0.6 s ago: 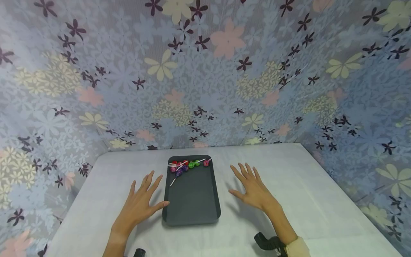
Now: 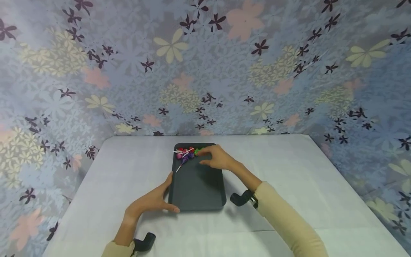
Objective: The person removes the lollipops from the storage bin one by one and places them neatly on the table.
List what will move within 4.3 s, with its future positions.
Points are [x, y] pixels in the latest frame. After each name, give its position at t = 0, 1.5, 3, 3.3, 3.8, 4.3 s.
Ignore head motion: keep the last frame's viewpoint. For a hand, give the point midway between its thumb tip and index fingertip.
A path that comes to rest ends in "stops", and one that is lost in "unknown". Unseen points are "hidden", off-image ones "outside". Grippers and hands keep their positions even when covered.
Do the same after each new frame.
purple lollipop: [184, 160] [187, 162] [245, 152] stops
right hand: [204, 159] [192, 162] [250, 152] stops

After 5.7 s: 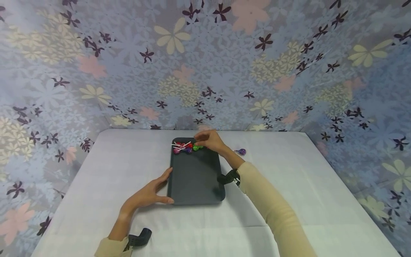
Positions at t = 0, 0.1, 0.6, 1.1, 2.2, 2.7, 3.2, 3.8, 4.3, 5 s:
purple lollipop: [189, 151] [189, 151] [189, 150] [188, 150] [206, 145] [236, 151] [247, 159] [245, 160] stops
right hand: [201, 141] [198, 143] [192, 150] [192, 150] [213, 145] [241, 152] [253, 159] [251, 160] [251, 160] [248, 158]

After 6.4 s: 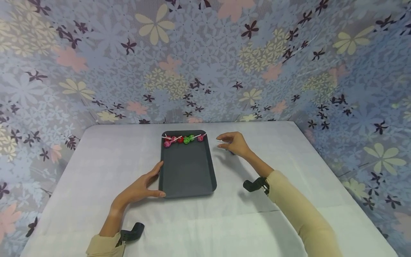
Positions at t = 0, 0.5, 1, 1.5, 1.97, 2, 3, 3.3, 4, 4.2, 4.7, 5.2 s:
pink lollipop: [167, 143] [167, 143] [167, 144] [170, 145] [177, 148] [177, 148] [182, 153] [192, 151] [227, 155] [232, 159] stops
right hand: [223, 142] [185, 147] [174, 143] [172, 147] [178, 154] [179, 154] [186, 155] [196, 153] [231, 156] [236, 159] stops

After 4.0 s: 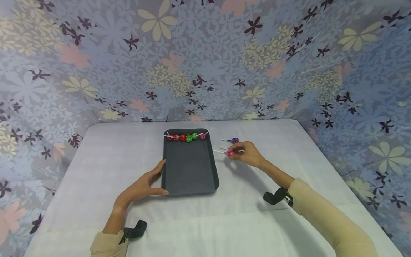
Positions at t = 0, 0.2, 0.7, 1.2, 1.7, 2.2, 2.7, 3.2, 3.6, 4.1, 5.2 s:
pink lollipop: [229, 153] [234, 157] stops
right hand: [234, 155] [238, 158] [240, 160] [240, 159] [241, 158] [228, 149] [200, 142] [193, 140] [193, 145] [196, 141] [194, 144]

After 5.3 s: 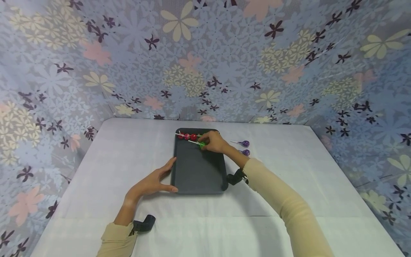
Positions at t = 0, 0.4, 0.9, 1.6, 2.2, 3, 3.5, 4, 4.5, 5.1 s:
green lollipop: [202, 144] [208, 145] [222, 151] [245, 168] [245, 173] stops
right hand: [205, 145] [212, 146] [226, 153] [248, 168] [251, 173] [252, 172] [247, 160] [221, 146] [210, 135] [208, 134]

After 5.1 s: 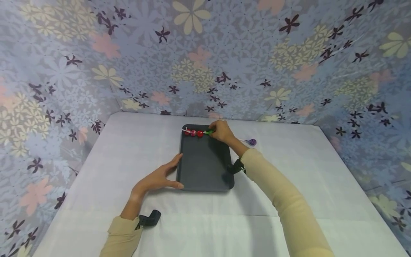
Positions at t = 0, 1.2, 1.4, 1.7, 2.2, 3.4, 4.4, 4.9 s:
green lollipop: [210, 132] [211, 133] [214, 131] [221, 131] [244, 131] [271, 145] [274, 148] [274, 148]
right hand: [215, 131] [215, 133] [218, 132] [224, 132] [248, 132] [276, 144] [279, 146] [279, 147]

